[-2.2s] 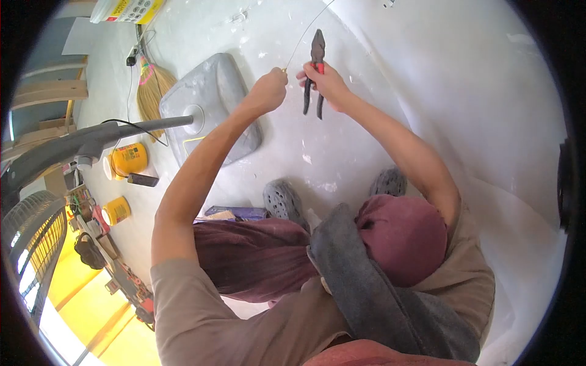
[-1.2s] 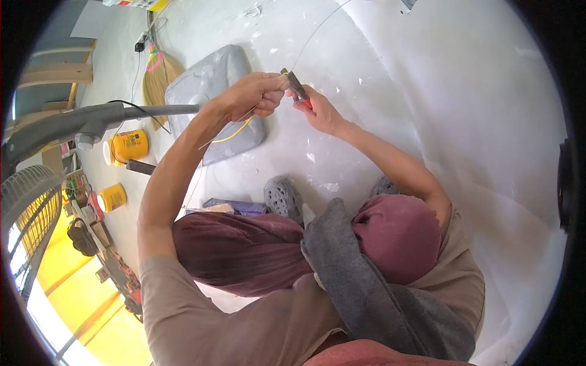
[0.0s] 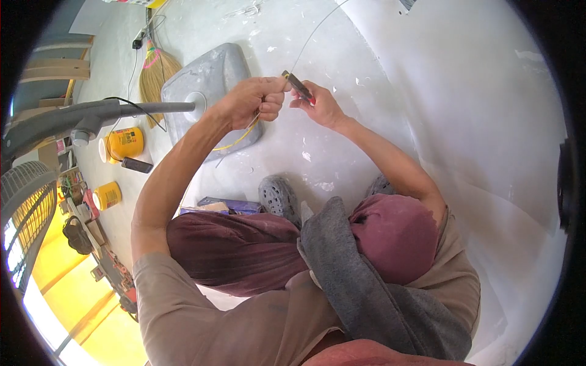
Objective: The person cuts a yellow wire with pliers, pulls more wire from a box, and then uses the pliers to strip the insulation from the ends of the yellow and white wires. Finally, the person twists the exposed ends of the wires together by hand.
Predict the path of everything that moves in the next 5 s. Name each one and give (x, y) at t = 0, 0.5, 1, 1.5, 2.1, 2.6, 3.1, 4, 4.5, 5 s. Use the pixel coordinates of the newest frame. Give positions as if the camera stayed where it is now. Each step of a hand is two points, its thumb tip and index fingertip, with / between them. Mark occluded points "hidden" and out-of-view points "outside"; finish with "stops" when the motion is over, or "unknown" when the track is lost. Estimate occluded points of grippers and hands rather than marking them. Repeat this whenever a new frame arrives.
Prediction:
red-handled pliers: (302, 91) (298, 89) (293, 84) (296, 86) (307, 91) (320, 96) (338, 107) (326, 99) (327, 96) (330, 94)
coil of yellow wire: (238, 140) (244, 156) (244, 151) (245, 151) (252, 157) (248, 149) (246, 156) (246, 153) (247, 148) (250, 145)
thin metal pull wire: (309, 38) (304, 39) (299, 36) (297, 38) (309, 38) (315, 40) stops
left hand: (285, 79)/(282, 89) (280, 78)/(284, 90) (276, 75)/(282, 83) (278, 75)/(284, 85) (290, 79)/(296, 91) (299, 86)/(300, 95) (300, 87)/(305, 90) (297, 81)/(301, 91) (299, 78)/(302, 89) (302, 78)/(306, 88)
right hand: (293, 104)/(296, 94) (286, 98)/(287, 89) (281, 92)/(279, 86) (279, 101)/(283, 91) (300, 101)/(306, 98) (318, 105)/(320, 102) (330, 116)/(334, 120) (324, 108)/(325, 102) (326, 106)/(326, 103) (327, 102)/(333, 103)

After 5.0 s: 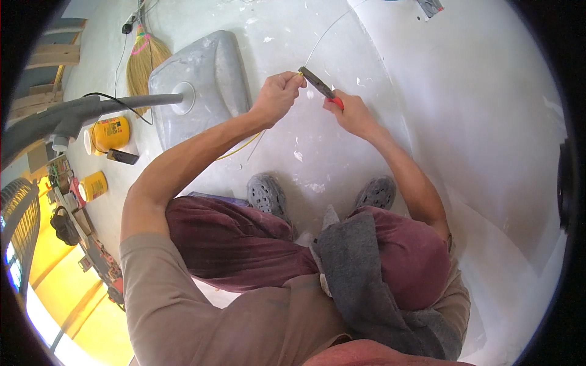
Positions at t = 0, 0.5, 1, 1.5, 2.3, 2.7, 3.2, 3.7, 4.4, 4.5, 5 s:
red-handled pliers: (330, 94) (333, 93) (328, 93) (330, 91) (341, 102) (341, 109) hidden hidden (344, 117) stops
coil of yellow wire: (241, 147) (241, 147) (298, 74) (244, 132) (248, 138) (248, 141) (170, 159) (179, 265) (185, 259) (185, 255) (190, 258)
thin metal pull wire: (323, 36) (325, 36) (324, 36) (327, 32) (333, 38) (331, 42) (320, 42) (312, 46) hidden hidden hidden
torn blue box for yellow wire: (220, 198) (220, 198) (220, 198) (220, 198) (220, 198) (220, 198) (220, 198) (220, 198) (220, 198) (220, 198) (197, 259)
left hand: (302, 76)/(304, 88) (302, 77)/(303, 87) (298, 77)/(298, 85) (300, 78)/(305, 82) (303, 93)/(305, 97) (306, 94)/(309, 98) (280, 107)/(282, 108) (149, 185)/(142, 172) (212, 258)/(209, 266) (214, 258)/(210, 266) (214, 267)/(212, 267)
right hand: (326, 104)/(332, 104) (336, 100)/(336, 95) (328, 102)/(331, 100) (332, 99)/(332, 98) (339, 114)/(341, 112) (339, 120)/(343, 102) (293, 90)/(288, 92) (287, 64)/(283, 68) (313, 65)/(307, 69) (315, 64)/(308, 68) (334, 68)/(325, 67)

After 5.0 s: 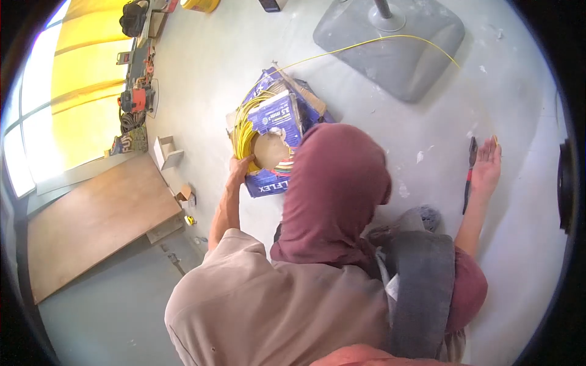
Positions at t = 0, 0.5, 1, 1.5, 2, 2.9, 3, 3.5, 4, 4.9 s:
coil of yellow wire: (252, 133) (244, 136) (230, 99) (248, 111) (265, 109) (252, 114) (250, 115) (260, 114) (258, 118) (265, 109)
torn blue box for yellow wire: (273, 145) (272, 142) (263, 132) (275, 128) (287, 126) stops
left hand: (251, 156)/(247, 153) (236, 146)/(230, 141) (210, 109)/(203, 107) (235, 122)/(232, 121) (254, 123)/(253, 125) (243, 130)/(243, 128) (241, 128)/(240, 126) (250, 122)/(250, 119) (249, 127)/(253, 123) (260, 132)/(260, 121)
right hand: (500, 149)/(495, 139) (495, 159)/(489, 148) (489, 170)/(484, 160) (485, 170)/(476, 162) (384, 111)/(364, 119) (254, 136)/(265, 127) (252, 145)/(268, 139) (262, 178)/(260, 162) (262, 173)/(260, 161) (255, 168)/(257, 150)

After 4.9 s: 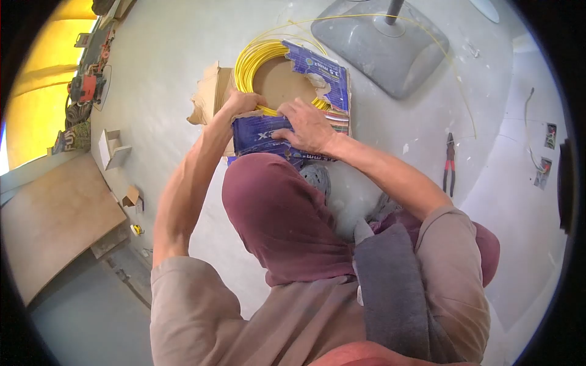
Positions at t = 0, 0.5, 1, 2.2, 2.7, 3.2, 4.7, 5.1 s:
coil of yellow wire: (273, 78) (285, 73) (283, 76) (265, 84) (275, 83) (275, 75) (242, 4) (250, 18)
torn blue box for yellow wire: (293, 102) (301, 100) (299, 103) (285, 112) (291, 109) (290, 100) (246, 23) (255, 36)
left hand: (263, 103)/(261, 92) (265, 105)/(264, 103) (261, 112)/(264, 109) (264, 105)/(252, 115) (297, 167)/(297, 113) (307, 159)/(307, 123) (219, 64)/(233, 55) (233, 61)/(238, 60)
right hand: (276, 135)/(281, 113) (274, 131)/(280, 108) (274, 127)/(282, 108) (322, 77)/(320, 79) (324, 74)/(320, 73) (330, 70)/(327, 73) (288, 26)/(293, 17) (291, 62)/(309, 38)

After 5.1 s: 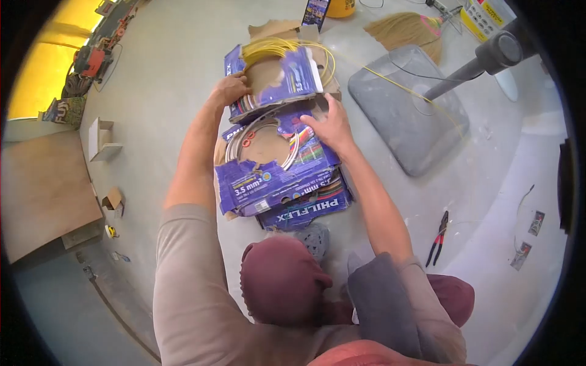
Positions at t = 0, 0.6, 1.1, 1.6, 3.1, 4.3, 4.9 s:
coil of white wire: (263, 145) (263, 145) (263, 145) (263, 145) (257, 150) (261, 157) (262, 156)
small orange wire loop: (248, 140) (248, 140) (248, 140) (248, 140) (248, 140) (276, 137) (271, 76)
left hand: (241, 94)/(246, 94) (234, 137)/(206, 106) (244, 159)/(226, 139) (235, 159)/(212, 137) (208, 122)/(210, 120) (203, 140)/(206, 137) (205, 145)/(209, 142)
right hand: (304, 119)/(330, 94) (304, 148)/(315, 132) (308, 153)/(324, 137) (285, 174)/(277, 161) (277, 166)/(278, 159) (276, 137)/(273, 130) (274, 74)/(283, 79)

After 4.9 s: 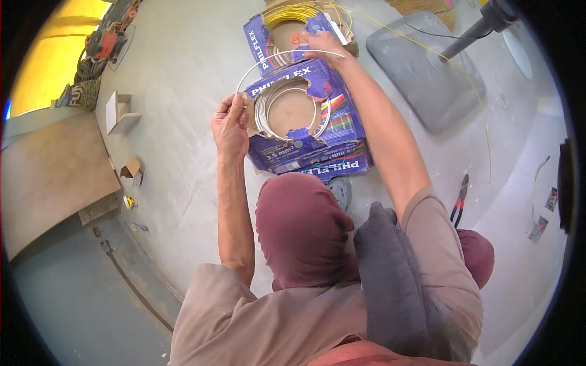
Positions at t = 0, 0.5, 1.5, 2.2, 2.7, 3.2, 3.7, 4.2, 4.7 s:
coil of white wire: (291, 109) (295, 111) (297, 119) (292, 123) (311, 131) (293, 125) (269, 158) (290, 120) (300, 115)
small orange wire loop: (298, 39) (284, 48) (284, 48) (284, 48) hidden hidden hidden hidden hidden
left hand: (236, 97)/(239, 94) (264, 78)/(267, 78) (305, 169)/(274, 149) (308, 166)/(304, 147) (311, 127)/(272, 98) (243, 54)/(200, 40) (241, 80)/(238, 82) (280, 48)/(280, 46) (284, 116)/(293, 102)
right hand: (300, 37)/(308, 44) (333, 54)/(327, 63) (328, 79)/(319, 82) (315, 103)/(307, 105) unknown

